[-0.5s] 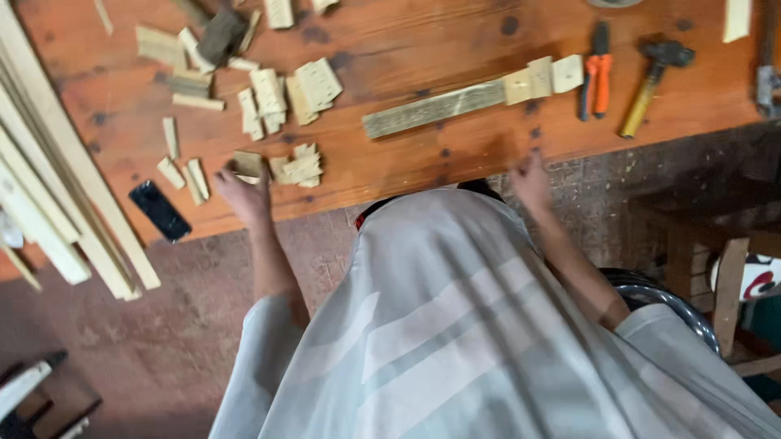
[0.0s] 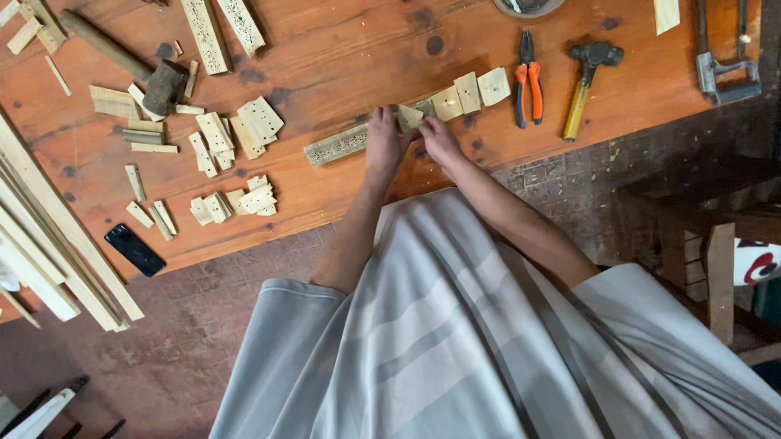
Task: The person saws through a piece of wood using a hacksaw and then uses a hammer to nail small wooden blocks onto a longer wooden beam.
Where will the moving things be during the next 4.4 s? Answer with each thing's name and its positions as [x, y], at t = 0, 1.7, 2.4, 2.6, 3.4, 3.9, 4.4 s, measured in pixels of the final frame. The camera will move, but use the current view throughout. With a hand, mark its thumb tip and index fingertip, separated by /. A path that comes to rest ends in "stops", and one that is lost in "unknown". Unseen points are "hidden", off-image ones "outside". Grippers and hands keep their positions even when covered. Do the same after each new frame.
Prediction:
right hand: [417, 121]/[416, 121] outside outside [446, 91]/[441, 69] [424, 118]/[418, 101] [422, 116]/[422, 99] [426, 110]/[424, 108]

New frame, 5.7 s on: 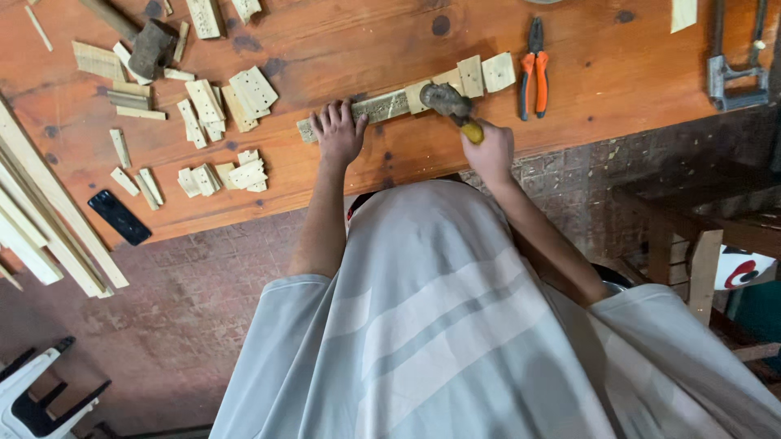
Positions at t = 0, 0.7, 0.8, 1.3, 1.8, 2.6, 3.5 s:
hammer with yellow handle: [456, 112] [449, 112] [468, 111] [620, 66] [610, 76] stops
thin pale rectangular wood slat: [683, 15] [683, 15] [683, 15] [683, 15] [683, 15] [488, 98] [82, 237]
left hand: [365, 116]/[349, 101] [367, 117]/[351, 104] [367, 117]/[352, 98] [426, 112]/[428, 103] [422, 113]/[420, 99] [482, 111]/[475, 104] [95, 241]/[100, 238]
right hand: [463, 128]/[475, 142] [470, 133]/[473, 131] [480, 132]/[489, 135] [601, 92]/[618, 100] [650, 57]/[665, 62] [511, 113]/[516, 100] [365, 152]/[369, 145]

